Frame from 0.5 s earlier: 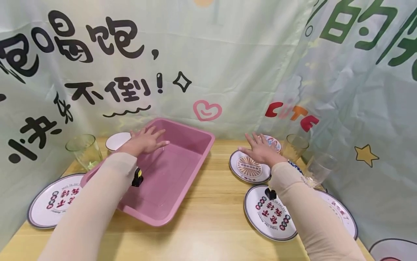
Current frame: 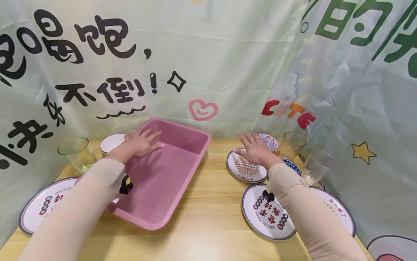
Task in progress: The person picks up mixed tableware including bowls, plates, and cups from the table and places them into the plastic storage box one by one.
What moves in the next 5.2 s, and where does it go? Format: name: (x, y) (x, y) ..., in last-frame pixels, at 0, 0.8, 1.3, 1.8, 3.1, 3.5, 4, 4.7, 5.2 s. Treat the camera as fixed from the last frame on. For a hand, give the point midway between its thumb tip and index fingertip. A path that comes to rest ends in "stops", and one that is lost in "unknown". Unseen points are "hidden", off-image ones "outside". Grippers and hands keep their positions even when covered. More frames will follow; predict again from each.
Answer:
pink plastic storage box: (152, 171) (152, 171) (152, 171) (150, 172) (161, 170) (166, 167) (169, 164) (171, 162) (172, 160)
left hand: (164, 137) (176, 156) (188, 178) (189, 189) (183, 203) (175, 202) (172, 199) (170, 195) (161, 179)

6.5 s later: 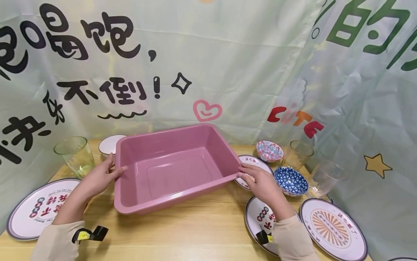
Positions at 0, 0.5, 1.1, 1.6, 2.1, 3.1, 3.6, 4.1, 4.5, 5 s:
pink plastic storage box: (175, 167) (174, 166) (175, 166) (175, 166) (175, 167) (177, 170) (181, 173) (184, 176) (185, 179) (186, 180)
left hand: (123, 159) (122, 158) (122, 160) (121, 159) (121, 157) (124, 157) (128, 159) (130, 162) (133, 165) (133, 167)
right hand: (242, 171) (246, 162) (235, 150) (233, 150) (235, 153) (240, 165) (244, 171) (247, 175) (249, 176) (251, 178)

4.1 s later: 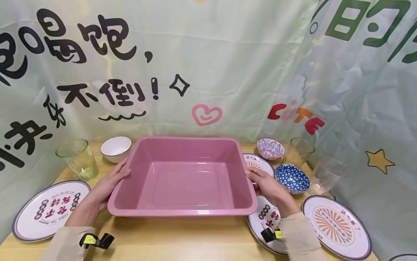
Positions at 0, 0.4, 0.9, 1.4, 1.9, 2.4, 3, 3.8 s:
right hand: (247, 173) (249, 175) (251, 177) (252, 178) (255, 177) (265, 176) (280, 186) (286, 199)

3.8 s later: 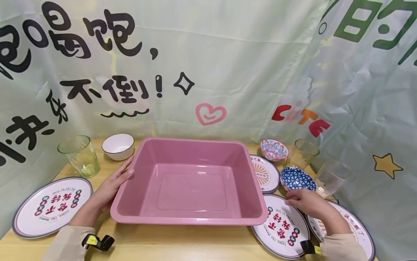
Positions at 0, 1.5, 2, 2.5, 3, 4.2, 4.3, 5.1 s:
small white plate with red Chinese characters: (281, 226) (280, 226) (282, 218) (287, 210) (289, 199) (299, 175) (298, 172) (265, 159)
right hand: (290, 202) (293, 203) (299, 197) (308, 193) (315, 187) (331, 165) (330, 161) (295, 144)

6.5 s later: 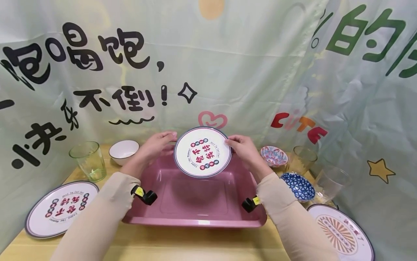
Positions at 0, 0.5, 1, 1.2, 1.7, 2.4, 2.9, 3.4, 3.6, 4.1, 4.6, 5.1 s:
small white plate with red Chinese characters: (203, 152) (190, 157) (185, 168) (183, 169) (181, 176) (178, 184) (178, 187) stops
left hand: (179, 134) (175, 140) (172, 148) (170, 150) (169, 157) (165, 167) (164, 171) (163, 173) (164, 173) (165, 174) (169, 170) (171, 165)
right hand: (228, 141) (215, 147) (209, 158) (207, 162) (205, 170) (204, 181) (204, 183) (204, 184) (204, 184) (203, 183) (207, 177) (211, 170)

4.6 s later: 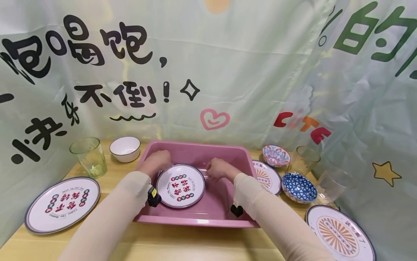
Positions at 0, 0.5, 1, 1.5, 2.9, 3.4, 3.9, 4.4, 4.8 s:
left hand: (171, 167) (173, 162) (168, 161) (158, 157) (143, 163) stops
right hand: (210, 174) (214, 167) (222, 163) (235, 161) (279, 177) (283, 190) (281, 201) (280, 203) (277, 200)

